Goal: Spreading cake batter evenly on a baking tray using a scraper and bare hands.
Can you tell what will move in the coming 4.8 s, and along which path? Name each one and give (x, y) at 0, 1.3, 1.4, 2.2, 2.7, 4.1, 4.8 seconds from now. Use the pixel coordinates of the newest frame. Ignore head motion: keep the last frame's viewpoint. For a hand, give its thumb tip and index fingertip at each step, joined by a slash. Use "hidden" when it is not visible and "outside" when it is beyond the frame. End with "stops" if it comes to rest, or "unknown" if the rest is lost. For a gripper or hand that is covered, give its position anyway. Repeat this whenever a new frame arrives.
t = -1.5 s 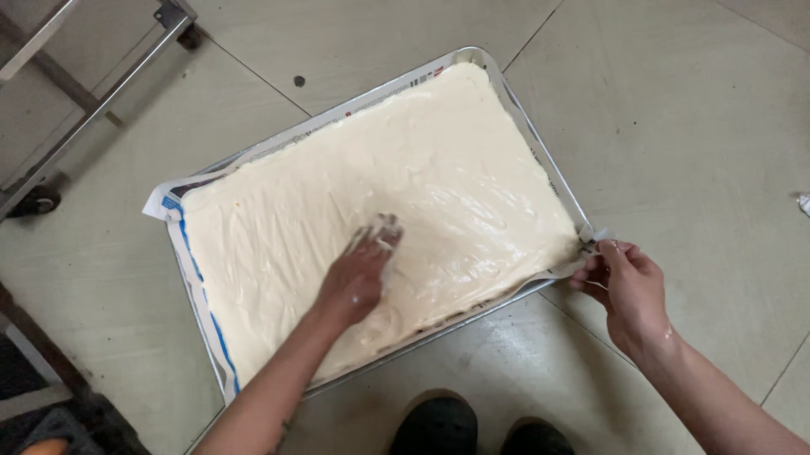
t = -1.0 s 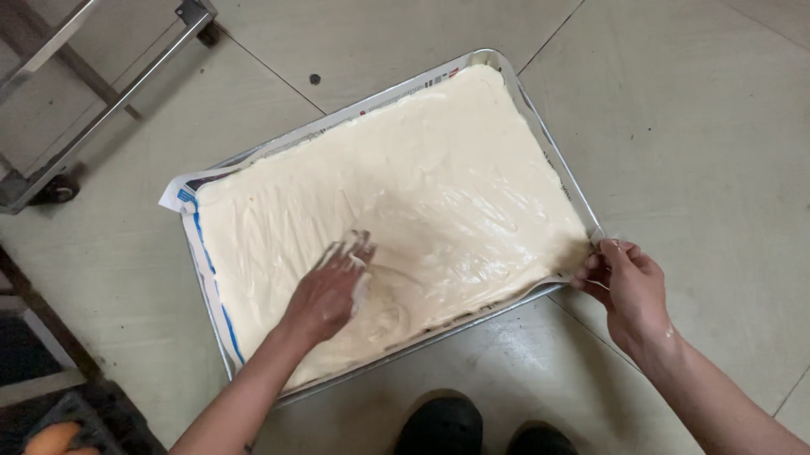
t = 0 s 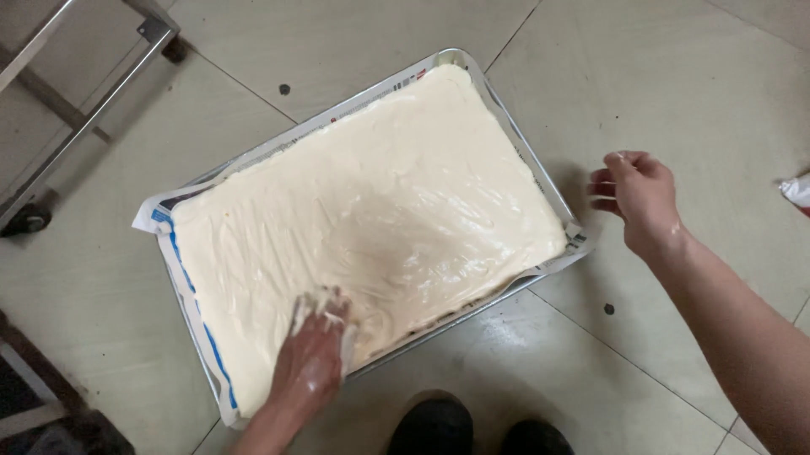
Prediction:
paper-lined metal baking tray of cake batter: (364, 233) (411, 255) (422, 250) (398, 235) (438, 213) (426, 197) (426, 197)
left hand: (335, 335)/(345, 304) (294, 284)/(307, 253) (281, 289)/(306, 253) (284, 271)/(307, 235) (277, 204)/(293, 179) (519, 111)/(525, 81) (505, 128)/(508, 104)
right hand: (614, 160)/(608, 162) (610, 194)/(640, 175) (641, 221)/(681, 210) (419, 397)/(430, 386) (577, 226)/(595, 237) (641, 211)/(631, 227) (625, 196)/(608, 213)

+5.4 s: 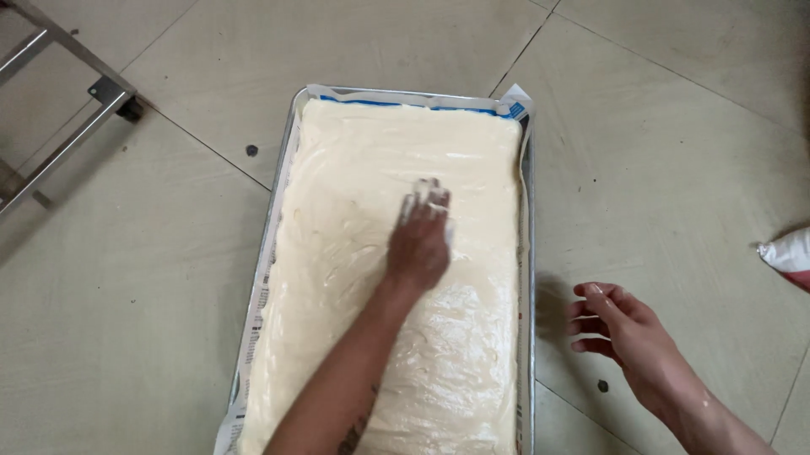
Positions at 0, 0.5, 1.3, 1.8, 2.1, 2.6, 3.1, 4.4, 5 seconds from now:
left hand: (447, 221)/(444, 195) (338, 248)/(354, 208) (409, 283)/(408, 252) (340, 326)/(356, 276) (440, 362)/(460, 319) (440, 424)/(460, 389) (361, 324)/(350, 338) (489, 285)/(493, 253) (518, 354)/(527, 322)
right hand: (595, 286)/(571, 298) (601, 291)/(579, 304) (585, 294)/(565, 310) (556, 314)/(552, 318) (547, 305)/(551, 315) (556, 296)/(568, 307) (606, 206)/(604, 212) outside/(755, 430) (759, 409)/(706, 401)

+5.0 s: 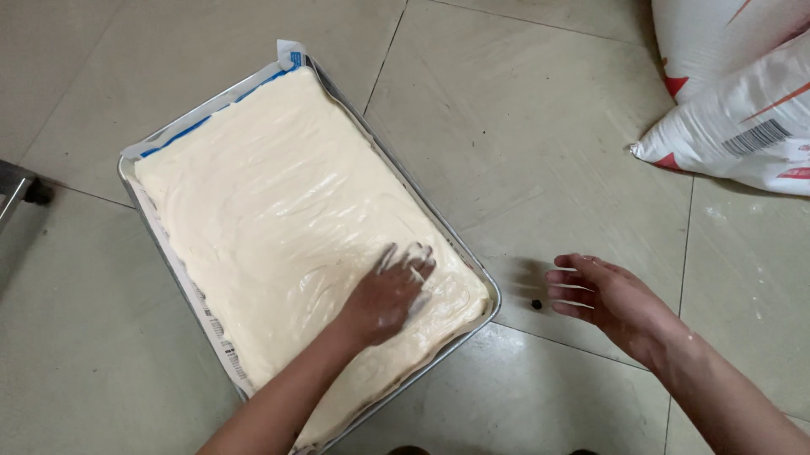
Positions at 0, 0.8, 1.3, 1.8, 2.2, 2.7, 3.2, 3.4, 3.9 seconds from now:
left hand: (421, 285)/(427, 259) (281, 292)/(274, 249) (325, 210)/(379, 193) (343, 250)/(392, 227) (287, 285)/(364, 248) (255, 337)/(286, 305) (310, 215)/(260, 203) (327, 257)/(256, 234) (336, 304)/(303, 251)
right hand: (580, 256)/(556, 267) (502, 223)/(500, 232) (339, 371)/(322, 334) (395, 304)/(370, 306) (351, 321)/(347, 316) (294, 336)/(308, 336) (312, 316)/(306, 295) (306, 283)/(323, 289) (269, 350)/(288, 326)

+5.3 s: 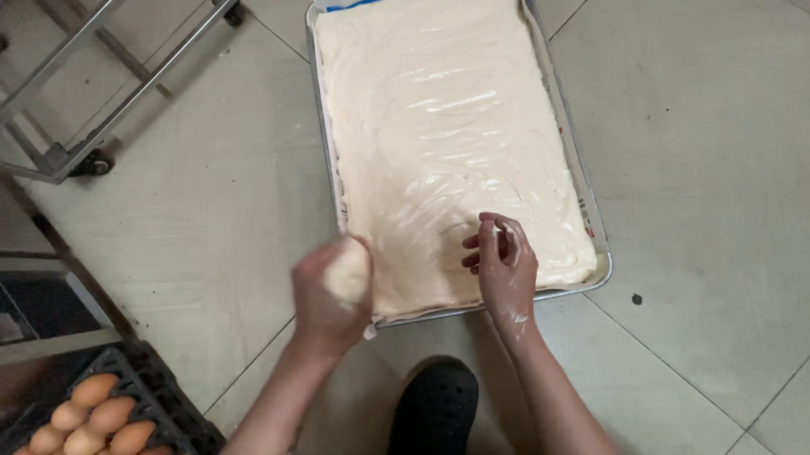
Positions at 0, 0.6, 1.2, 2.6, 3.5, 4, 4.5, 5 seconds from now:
left hand: (370, 244)/(371, 269) (435, 283)/(441, 261) (513, 252)/(522, 220) (577, 242)/(542, 164) (537, 73)/(594, 63) (538, 190)/(565, 199) (617, 169)/(596, 87) (578, 219)/(630, 143)
right hand: (486, 222)/(481, 219) (400, 309)/(397, 301) (492, 229)/(484, 201) (581, 233)/(554, 242) (488, 196)/(466, 195) (554, 202)/(557, 240) (573, 187)/(552, 190) (580, 207)/(553, 215)

